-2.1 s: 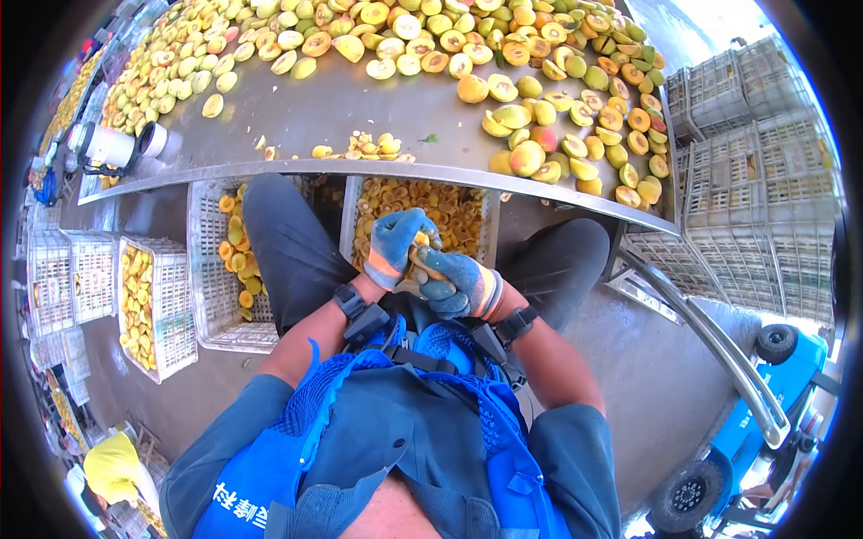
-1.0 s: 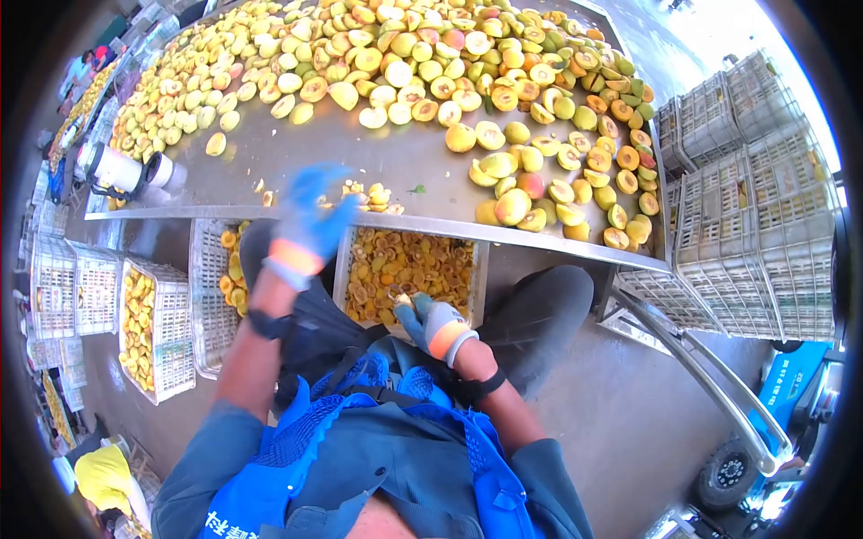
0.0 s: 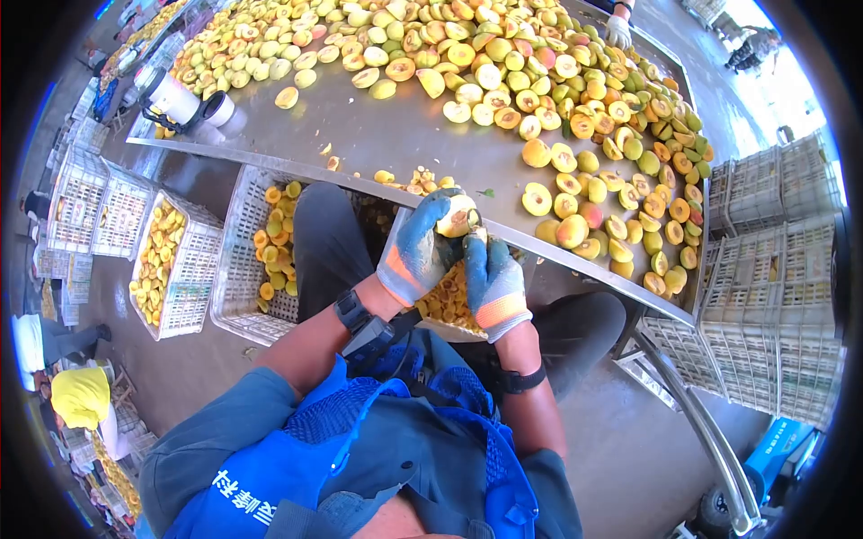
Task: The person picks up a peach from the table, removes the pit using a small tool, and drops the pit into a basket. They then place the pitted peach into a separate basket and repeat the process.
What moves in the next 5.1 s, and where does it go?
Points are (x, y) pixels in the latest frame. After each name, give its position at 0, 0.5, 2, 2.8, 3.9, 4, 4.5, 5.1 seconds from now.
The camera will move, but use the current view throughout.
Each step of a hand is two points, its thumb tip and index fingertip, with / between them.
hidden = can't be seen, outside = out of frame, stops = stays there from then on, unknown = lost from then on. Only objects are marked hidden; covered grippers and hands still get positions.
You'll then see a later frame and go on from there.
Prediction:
small pitting tool: (476, 232) (451, 252) (441, 267) (435, 287) (454, 281) (459, 278) (463, 277) (520, 290)
yellow-green peach half: (457, 216) (437, 240) (434, 253) (440, 264) (262, 217) (320, 223) hidden hidden
left hand: (434, 201)/(458, 191) (442, 222)/(448, 227) (420, 220)/(437, 237) (429, 221)/(451, 253) (274, 214)/(270, 205) (322, 220)/(321, 207) (240, 197)/(240, 188) (543, 207)/(540, 180)
right hand: (472, 244)/(476, 245) (445, 265)/(452, 265) (437, 279)/(439, 279) (443, 281)/(432, 311) (452, 294)/(452, 301) (458, 292)/(456, 301) (461, 291)/(462, 297) (505, 308)/(511, 297)

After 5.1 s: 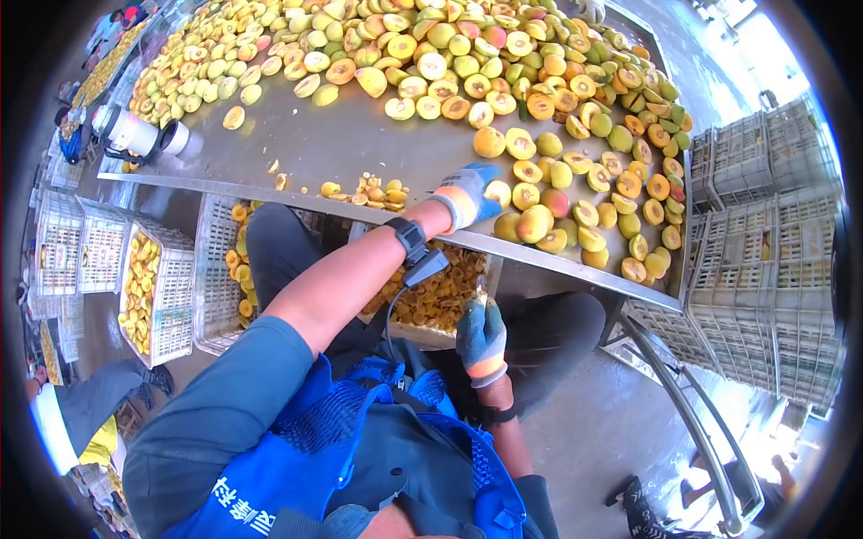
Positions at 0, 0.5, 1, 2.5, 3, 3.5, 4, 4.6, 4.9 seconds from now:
small pitting tool: (480, 292) (413, 241) (397, 260) (386, 321) (372, 292) (414, 304) (430, 284) (443, 212) (438, 203)
yellow peach half: (496, 195) (385, 222) (377, 250) (387, 291) (262, 252) hidden hidden hidden hidden
orange-yellow peach half: (488, 141) (488, 141) (488, 141) (488, 141) (488, 141) (488, 141) (469, 155) (412, 229) (384, 226)
left hand: (499, 201)/(494, 171) (369, 209)/(385, 197) (371, 244)/(383, 226) (380, 261)/(402, 287) (240, 232)/(262, 227) (413, 166)/(408, 146) (474, 174)/(468, 137) (412, 253)/(416, 204) (390, 245)/(379, 206)
right hand: (465, 313)/(471, 301) (410, 258)/(416, 255) (389, 271)/(395, 269) (389, 303)/(391, 331) (381, 305)/(377, 328) (408, 313)/(432, 297) (426, 298)/(443, 290) (413, 228)/(422, 223) (400, 216)/(419, 203)

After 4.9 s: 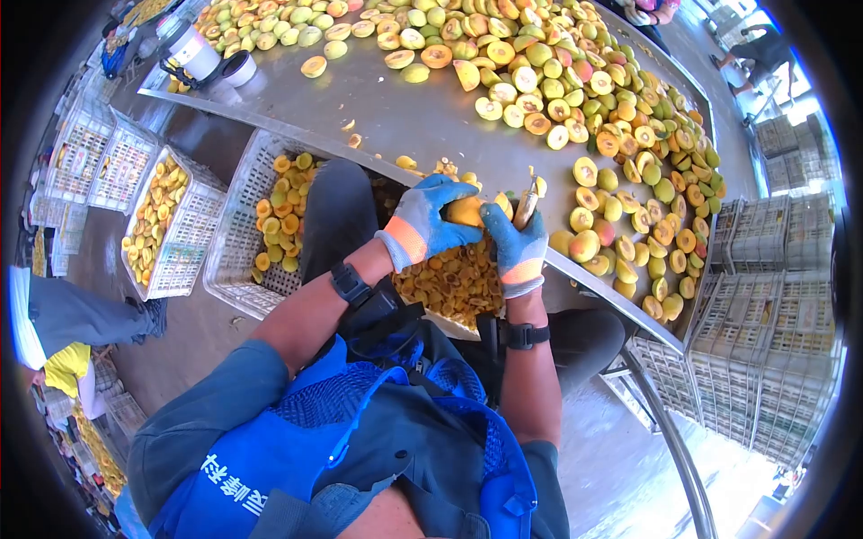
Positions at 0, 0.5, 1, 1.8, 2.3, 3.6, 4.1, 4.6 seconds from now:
small pitting tool: (526, 205) (491, 214) (437, 232) (440, 257) (447, 266) (456, 281) (445, 292) (454, 294)
orange-yellow peach half: (467, 212) (410, 196) (421, 222) (433, 235) (444, 245) (456, 247) (446, 260) (451, 262)
left hand: (476, 231)/(475, 192) (390, 168)/(426, 174) (442, 225)/(439, 206) (416, 196)/(442, 218) (433, 203)/(454, 231) (449, 204)/(468, 232) (437, 210)/(456, 246) (443, 219)/(467, 246)
right hand: (491, 207)/(506, 200) (491, 223)/(479, 226) (437, 249)/(442, 239) (445, 262)/(432, 280) (451, 269)/(435, 286) (465, 268)/(451, 299) (448, 280)/(442, 304) (462, 277)/(449, 306)

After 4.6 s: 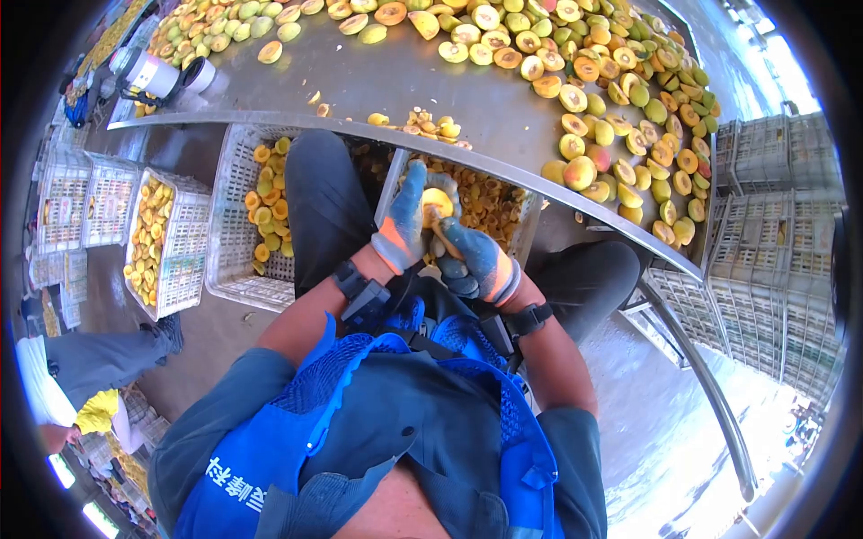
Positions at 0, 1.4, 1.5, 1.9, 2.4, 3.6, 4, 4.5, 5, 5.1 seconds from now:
small pitting tool: (444, 239) (439, 222) (434, 223) (443, 218) (515, 216) (445, 173) (440, 188) (443, 227) (437, 224) (454, 225)
orange-yellow peach half: (436, 206) (319, 169) (267, 174) hidden hidden hidden hidden hidden hidden hidden
yellow peach half: (573, 124) (573, 124) (573, 124) (573, 124) (577, 123) (433, 168) (433, 169) (438, 192) (308, 153) (239, 152)
left hand: (418, 164)/(450, 188) (304, 155)/(319, 143) (262, 164)/(261, 157) (414, 215)/(417, 203) (573, 124)/(566, 111) (411, 143)/(437, 140) (412, 148)/(435, 149) (416, 149)/(447, 179) (315, 141)/(316, 138) (250, 131)/(241, 125)
right hand: (449, 219)/(441, 253) (442, 237)/(445, 250) (439, 236)/(439, 238) (439, 226)/(456, 230) (508, 230)/(509, 231) (444, 187)/(451, 191) (437, 199)/(447, 202) (449, 211)/(437, 242) (456, 230)/(446, 257) (454, 235)/(461, 247)

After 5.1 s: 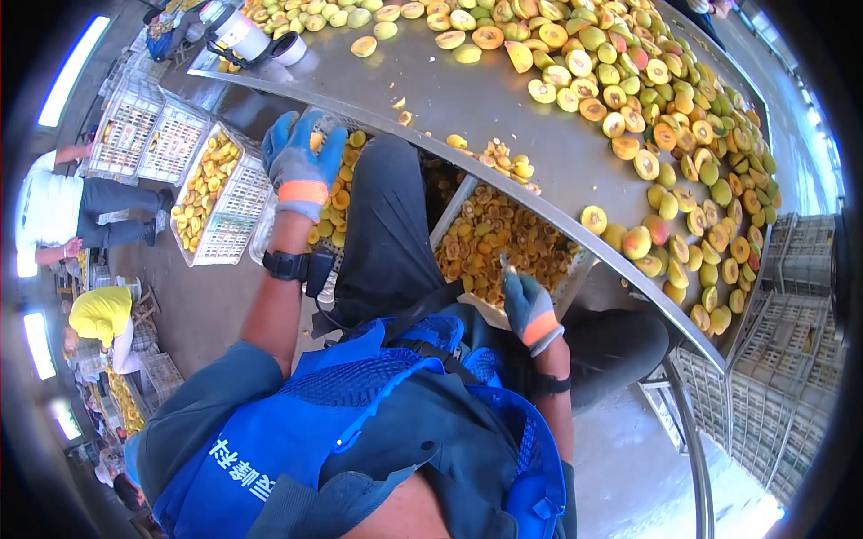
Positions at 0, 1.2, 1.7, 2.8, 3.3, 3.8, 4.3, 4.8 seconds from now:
small pitting tool: (506, 264) (518, 213) (503, 226) (507, 271) (499, 279) (537, 289) (576, 262) (589, 247)
yellow peach half: (593, 220) (505, 198) (497, 212) (506, 232) hidden hidden hidden hidden
yellow peach half: (615, 236) (615, 236) (615, 236) (615, 236) (615, 236) (627, 226) (589, 187) (570, 204)
left hand: (332, 124)/(325, 114) (494, 168)/(517, 172) (490, 188)/(506, 192) (508, 193)/(524, 213) (445, 129)/(450, 116) (631, 240)/(634, 217) (585, 208)/(601, 181) (583, 203)/(577, 190)
right hand: (504, 274)/(507, 286) (518, 232)/(521, 229) (500, 238)/(511, 227) (518, 261)/(503, 288) (499, 283)/(506, 291) (538, 299)/(537, 299) (567, 276)/(564, 274) (573, 251)/(577, 248)

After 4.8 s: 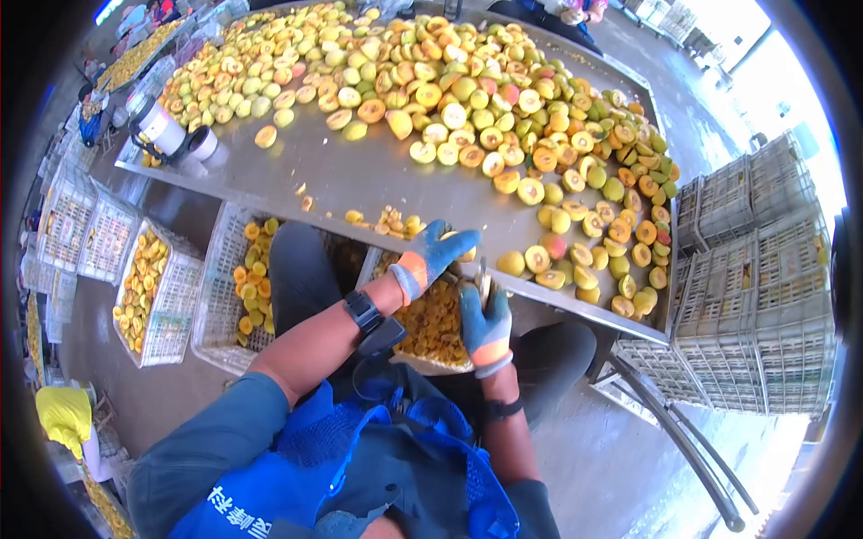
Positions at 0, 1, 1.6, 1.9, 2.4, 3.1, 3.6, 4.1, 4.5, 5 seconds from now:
small pitting tool: (483, 280) (420, 291) (415, 300) (402, 305) (404, 302) (401, 314) (414, 331) (418, 326) (434, 325) (481, 305)
yellow peach half: (461, 248) (411, 282) (402, 292) (392, 293) (397, 287) (404, 296) (414, 302) (278, 243) hidden hidden
yellow-green peach half: (511, 263) (511, 263) (511, 263) (511, 263) (511, 263) (511, 263) (511, 263) (511, 263) (511, 263) (469, 229)
left hand: (469, 244)/(463, 234) (408, 268)/(421, 264) (403, 277)/(416, 275) (372, 259)/(394, 274) (378, 260)/(398, 276) (386, 254)/(409, 284) (412, 270)/(421, 296) (280, 236)/(272, 221) (502, 256)/(501, 233) (458, 207)/(478, 215)
right hand: (467, 288)/(473, 285) (418, 306)/(430, 305) (413, 308)/(409, 318) (401, 318)/(403, 321) (401, 315)/(402, 318) (407, 314)/(403, 340) (420, 318)/(411, 342) (418, 333)/(427, 338) (434, 335)/(436, 339) (475, 317)/(468, 323)

